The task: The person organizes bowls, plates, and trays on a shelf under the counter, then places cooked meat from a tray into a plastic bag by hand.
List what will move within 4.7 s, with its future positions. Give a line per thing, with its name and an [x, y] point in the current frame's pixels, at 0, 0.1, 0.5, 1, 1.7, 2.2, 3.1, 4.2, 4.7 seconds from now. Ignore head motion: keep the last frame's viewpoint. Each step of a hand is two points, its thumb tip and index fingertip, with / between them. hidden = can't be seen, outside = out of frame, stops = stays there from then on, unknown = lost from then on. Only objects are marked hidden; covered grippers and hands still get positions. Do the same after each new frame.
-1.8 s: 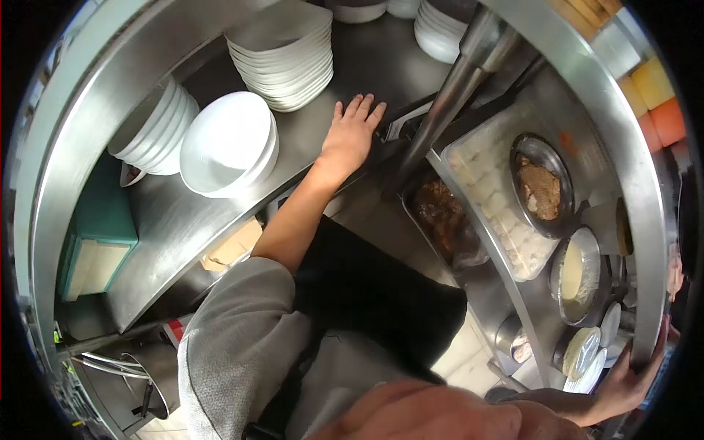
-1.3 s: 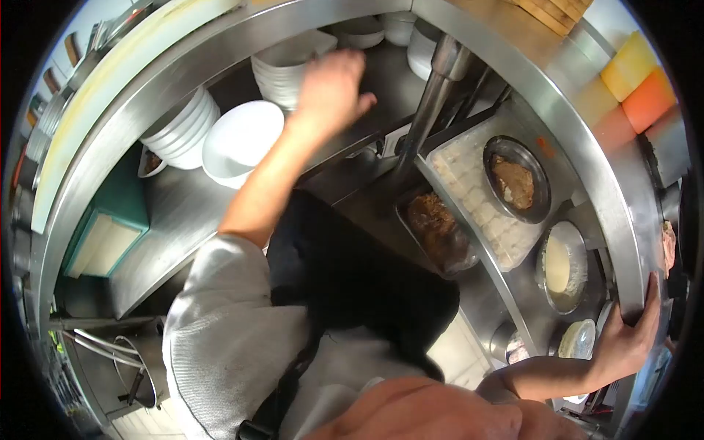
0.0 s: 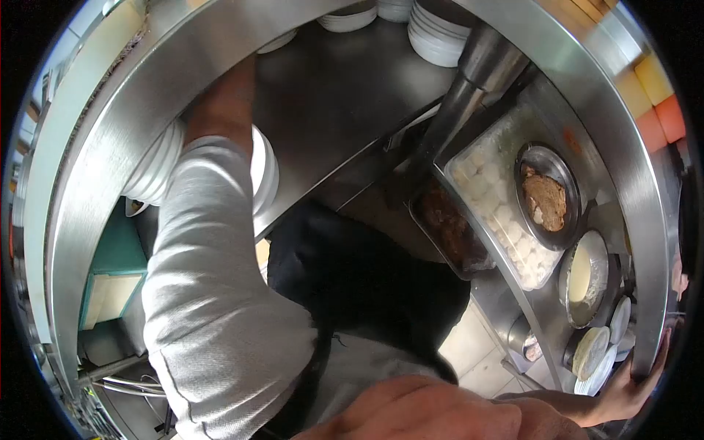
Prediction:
tall stack of square white dishes: [276, 42] hidden hidden hidden hidden hidden [186, 88] stops
short stack of square white dishes: [348, 18] [348, 18] [348, 18] [348, 18] [348, 18] [365, 18] [307, 45] [242, 83] [230, 85]
short stack of wide white bowls: [262, 168] [262, 168] [262, 168] [262, 168] [262, 168] [262, 168] [262, 168] [262, 168] [225, 182]
left hand: [264, 55]/[257, 30] [266, 55]/[258, 30] [266, 59]/[259, 33] [282, 52]/[276, 28] [316, 37]/[311, 18] [350, 26]/[345, 10] [294, 74]/[296, 59] [251, 93]/[236, 87] [275, 216]/[244, 207]

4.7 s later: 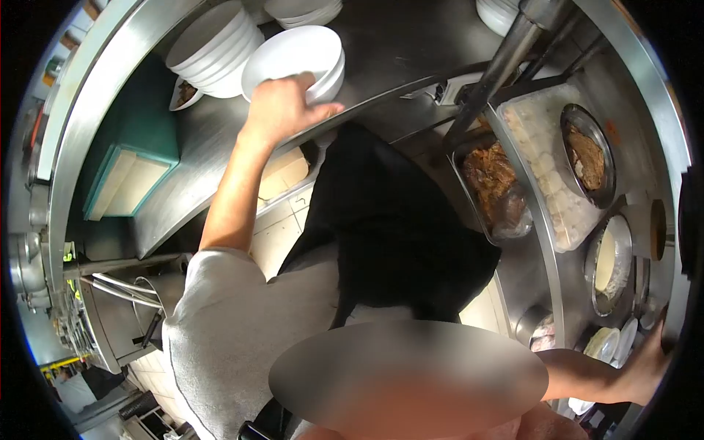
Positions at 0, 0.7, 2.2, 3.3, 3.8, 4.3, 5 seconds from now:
short stack of wide white bowls: [295, 64] [412, 1] hidden hidden hidden hidden hidden
tall stack of round white bowls: [215, 51] [215, 51] [215, 51] [215, 51] [217, 59] [238, 56] outside
left hand: [337, 100]/[307, 90] [446, 33]/[430, 21] [509, 20]/[491, 4] [494, 21]/[480, 8] [272, 12]/outside [272, 51]/[243, 53] [477, 11]/outside

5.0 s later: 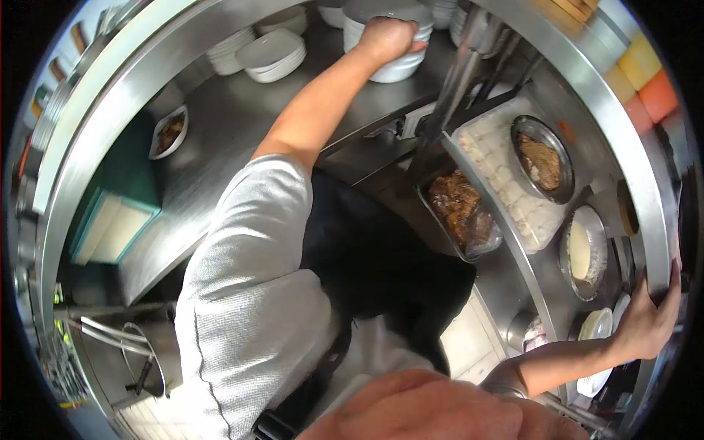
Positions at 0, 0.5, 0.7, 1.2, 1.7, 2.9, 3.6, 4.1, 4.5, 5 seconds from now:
tall stack of square white dishes: [228, 52] [228, 52] [228, 52] [228, 52] [243, 51] [236, 49] stops
short stack of square white dishes: [272, 55] [272, 55] [272, 55] [283, 48] [288, 49] [296, 40] [288, 43] [297, 45] [315, 51] [332, 53]
tall stack of round white bowls: [387, 38] [379, 21] [390, 25] stops
left hand: [425, 47]/[408, 34] [413, 16]/outside [383, 41]/[373, 9] [293, 66]/[262, 54] [238, 37]/[213, 29] [289, 48]/[290, 42] [265, 21]/[267, 10] [297, 37]/[294, 29] [333, 22]/[337, 14] [626, 125]/[631, 103]
right hand: [659, 276]/[680, 266] [660, 276]/[679, 257] [660, 275]/[678, 260] [663, 270]/[676, 261] [664, 272]/[677, 267] [657, 279]/[676, 267] [660, 280]/[675, 281] [656, 274]/[677, 263] [661, 285]/[666, 296] [657, 323]/[661, 325]

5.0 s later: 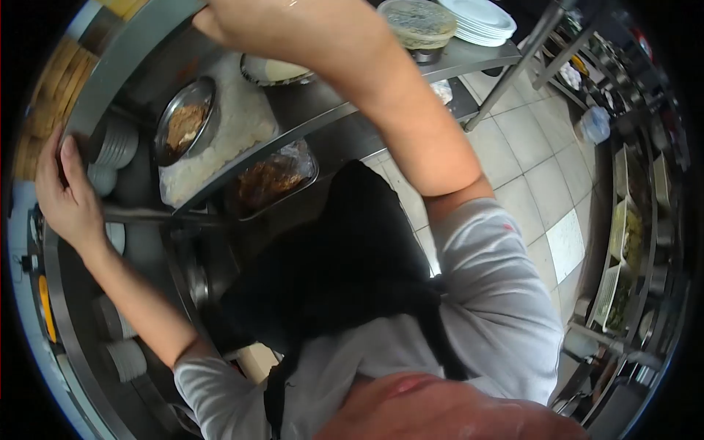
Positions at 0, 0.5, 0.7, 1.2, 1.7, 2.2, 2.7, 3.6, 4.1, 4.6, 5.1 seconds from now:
small steel bowl of sliced meat: [186, 121] [186, 121] [186, 121] [186, 121] [191, 116] [179, 130] [179, 130] [393, 145] [371, 130] [361, 128] [361, 128]
left hand: [67, 139]/[60, 125] [65, 146]/[59, 136] [63, 149]/[54, 146] [126, 171]/[101, 171] [190, 138]/[171, 116] [134, 155]/[121, 156] unknown
right hand: outside [334, 108]/[336, 102] [367, 15]/outside outside outside outside unknown

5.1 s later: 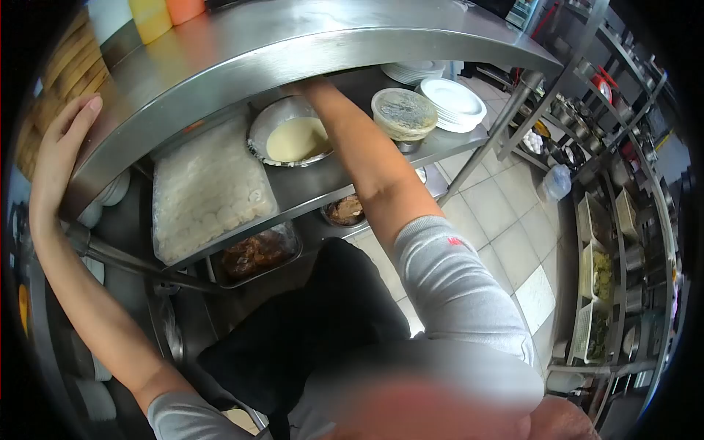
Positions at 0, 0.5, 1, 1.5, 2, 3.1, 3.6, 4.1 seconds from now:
right hand: [265, 65]/[275, 46] [323, 129]/[322, 107] [316, 153]/[327, 141] unknown

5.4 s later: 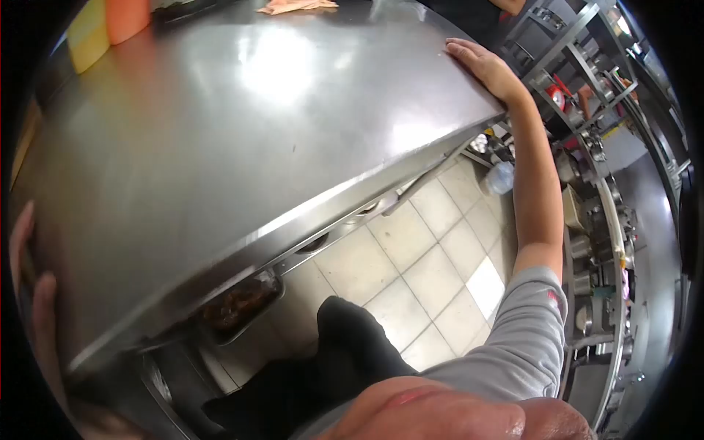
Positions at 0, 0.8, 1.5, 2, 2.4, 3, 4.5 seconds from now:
right hand: [456, 48]/[451, 42] [466, 42]/[467, 40] [478, 46]/[476, 38] [486, 47]/[479, 34] [514, 26]/[511, 24] [454, 85]/[451, 91] [448, 61]/[446, 65]

